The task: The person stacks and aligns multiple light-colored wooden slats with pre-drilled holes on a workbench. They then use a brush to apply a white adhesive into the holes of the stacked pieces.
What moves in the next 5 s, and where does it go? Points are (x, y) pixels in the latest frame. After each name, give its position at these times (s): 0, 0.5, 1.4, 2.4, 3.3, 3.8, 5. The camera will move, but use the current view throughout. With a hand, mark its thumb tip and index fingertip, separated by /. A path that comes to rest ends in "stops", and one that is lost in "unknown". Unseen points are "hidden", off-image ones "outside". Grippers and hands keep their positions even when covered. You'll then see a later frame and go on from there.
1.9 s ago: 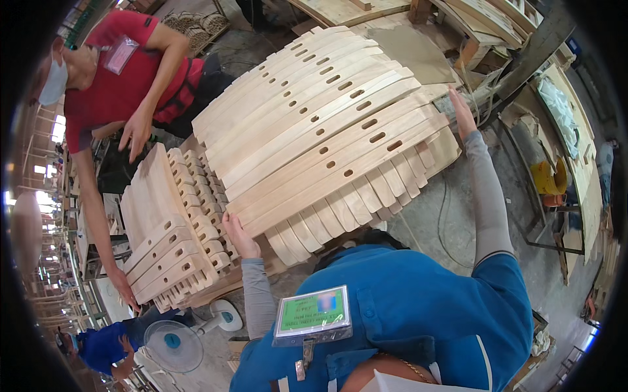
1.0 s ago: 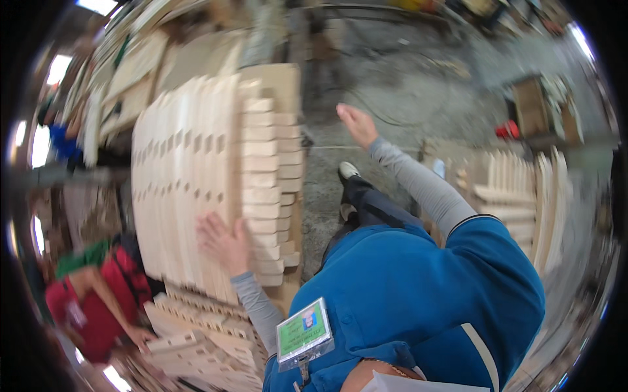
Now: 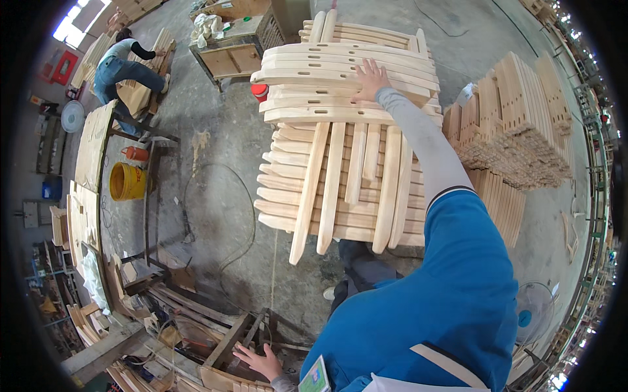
bundle of slotted wooden slats: (348, 71) (336, 70) (248, 389) outside hidden hidden outside
bundle of slotted wooden slats: (345, 106) (345, 106) (345, 106) (345, 106) (353, 106) (350, 182) (240, 305)
left hand: (264, 345)/(237, 346) (272, 337)/(240, 335) (301, 345)/(249, 353) outside (217, 363)/(200, 374) (269, 211)/(248, 209) (297, 316)/(244, 315)
right hand: (352, 101)/(355, 64) (354, 95)/(351, 71) (283, 347)/(258, 354) (295, 264)/(280, 250) (361, 121)/(360, 92) (368, 200)/(362, 165) (278, 326)/(251, 326)

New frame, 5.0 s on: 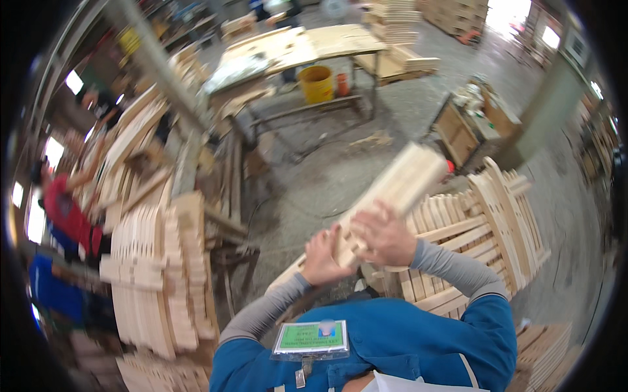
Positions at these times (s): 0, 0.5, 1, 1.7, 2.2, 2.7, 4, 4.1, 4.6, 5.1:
bundle of slotted wooden slats: (363, 216) (163, 319) (147, 309) hidden hidden hidden hidden hidden (141, 288) (141, 288)
bundle of slotted wooden slats: (498, 225) (498, 225) (498, 225) (498, 225) (501, 233) (480, 244) (407, 287) (402, 283) (221, 284) (148, 342)
left hand: (352, 269)/(335, 223) (146, 311)/(141, 301) (136, 297)/(129, 312) (224, 229)/(205, 221) (281, 248)/(268, 223) (333, 253)/(324, 232) (408, 309)/(432, 285) (400, 309)/(425, 284) (231, 308)/(216, 282) (125, 330)/(126, 337)
right hand: (362, 252)/(357, 229) (333, 231)/(324, 217) (325, 232)/(319, 218) (400, 254)/(406, 242) (490, 229)/(505, 216) (462, 241)/(477, 226) (419, 319)/(435, 290) (415, 318)/(429, 288) (352, 224)/(346, 205) (285, 245)/(276, 231)

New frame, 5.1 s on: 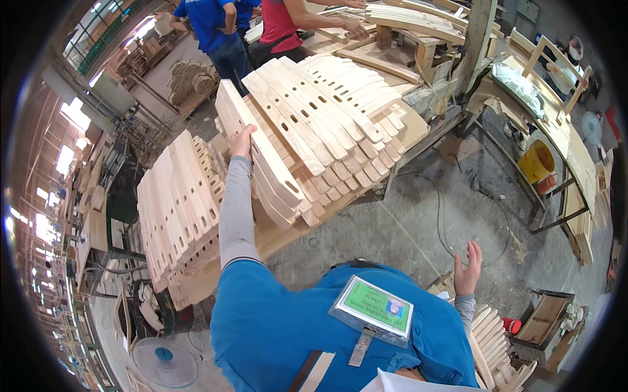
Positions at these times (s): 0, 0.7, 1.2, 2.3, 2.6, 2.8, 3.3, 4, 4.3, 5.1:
bundle of slotted wooden slats: (259, 155) (293, 131) hidden hidden hidden hidden hidden (289, 133) stops
bundle of slotted wooden slats: outside outside outside outside outside outside (468, 318) (416, 274) (407, 243) (309, 114)
left hand: (254, 126)/(244, 128) (306, 116)/(275, 102) (446, 233)/(454, 197) (469, 247)/(476, 221) (469, 232)/(473, 206) (461, 223)/(463, 198) (485, 267)/(490, 241) (408, 254)/(417, 226) (414, 252)/(440, 234) (300, 96)/(288, 80)
right hand: (460, 256)/(470, 242) (450, 262)/(462, 248) (468, 367)/(476, 366) outside outside outside (438, 356)/(442, 349) (426, 307)/(444, 276) (437, 261)/(430, 226) (338, 79)/(337, 75)

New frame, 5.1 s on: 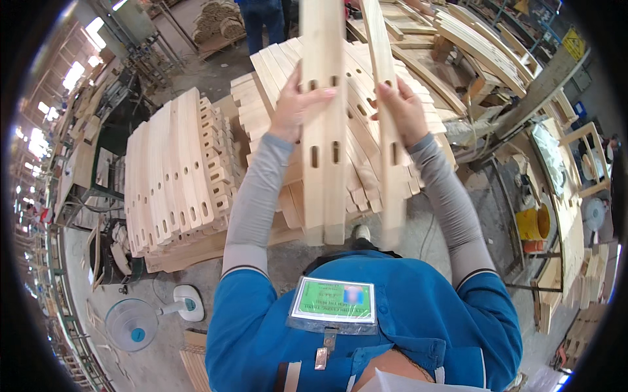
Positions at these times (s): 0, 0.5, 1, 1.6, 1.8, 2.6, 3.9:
bundle of slotted wooden slats: (332, 122) (261, 122) (266, 129) (264, 133) (266, 130) (266, 130) hidden
left hand: (328, 95)/(316, 65) (248, 109)/(243, 103) (245, 115)/(237, 109) (254, 121)/(240, 112) (283, 165)/(263, 142) (309, 189)/(303, 165) (420, 280)/(425, 270)
right hand: (382, 86)/(380, 77) (397, 66)/(391, 70) (386, 75)/(382, 71) (402, 109)/(400, 96) (420, 144)/(421, 125) (411, 190)/(422, 165) (403, 380)/(413, 382)

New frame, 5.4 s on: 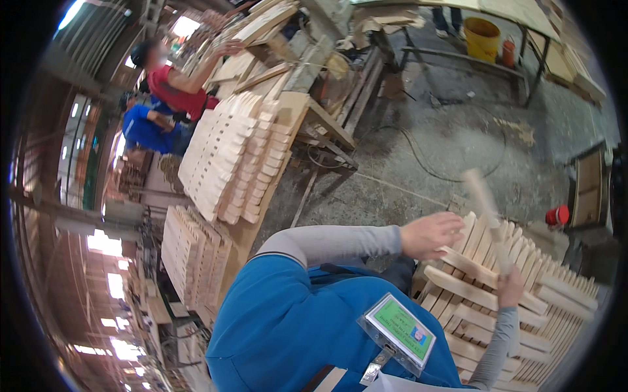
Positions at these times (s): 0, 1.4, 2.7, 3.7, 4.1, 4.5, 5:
curved wooden slat: (494, 227) (198, 131) hidden hidden hidden hidden (199, 143)
pair of curved wooden slats: (481, 286) hidden (486, 277) (480, 274) (480, 274) (483, 267) (405, 175)
left hand: (442, 251)/(459, 229) (206, 125)/(203, 115) (433, 253)/(442, 241) (428, 252)/(438, 243) (471, 288)/(494, 272) (483, 278)/(488, 291) (357, 239)/(381, 231)
right hand: (503, 278)/(512, 268) (382, 213)/(388, 194) (425, 281)/(423, 265) (413, 255)/(425, 264) (410, 274)/(418, 275) (441, 284)/(473, 303) (381, 282)/(412, 261)

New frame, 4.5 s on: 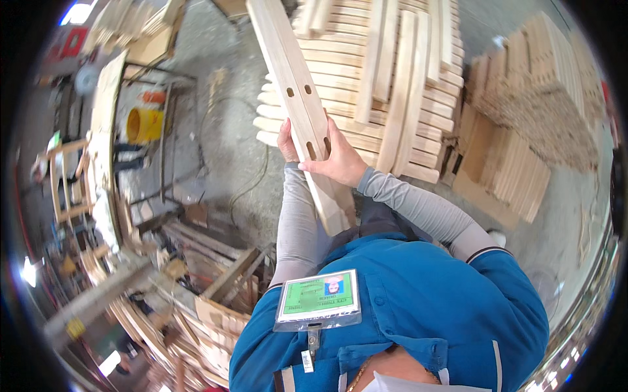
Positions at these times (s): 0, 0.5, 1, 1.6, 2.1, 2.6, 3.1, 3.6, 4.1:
pair of curved wooden slats: (302, 113) (213, 261) (234, 369) hidden hidden hidden hidden hidden hidden
pair of curved wooden slats: (408, 93) (408, 93) (408, 93) (408, 93) (405, 95) (425, 119) (405, 110) (398, 104) (398, 104)
slotted wooden slat: (435, 39) (435, 39) (435, 39) (435, 39) (435, 39) (435, 39) (435, 39) (446, 31) (463, 29)
left hand: (287, 118)/(309, 102) (257, 273)/(226, 259) (243, 366)/(230, 371) (234, 373)/(230, 379) (257, 247)/(235, 235) (394, 152)/(411, 162) (397, 171)/(384, 156) (377, 150)/(371, 137) (377, 130)/(372, 108)
right hand: (305, 164)/(326, 115) (311, 235)/(266, 215) (249, 286)/(221, 291) (380, 154)/(378, 134) (382, 118)/(414, 99) (442, 124)/(408, 113) (415, 129)/(403, 127) (426, 64)/(445, 53) (446, 52)/(452, 42)

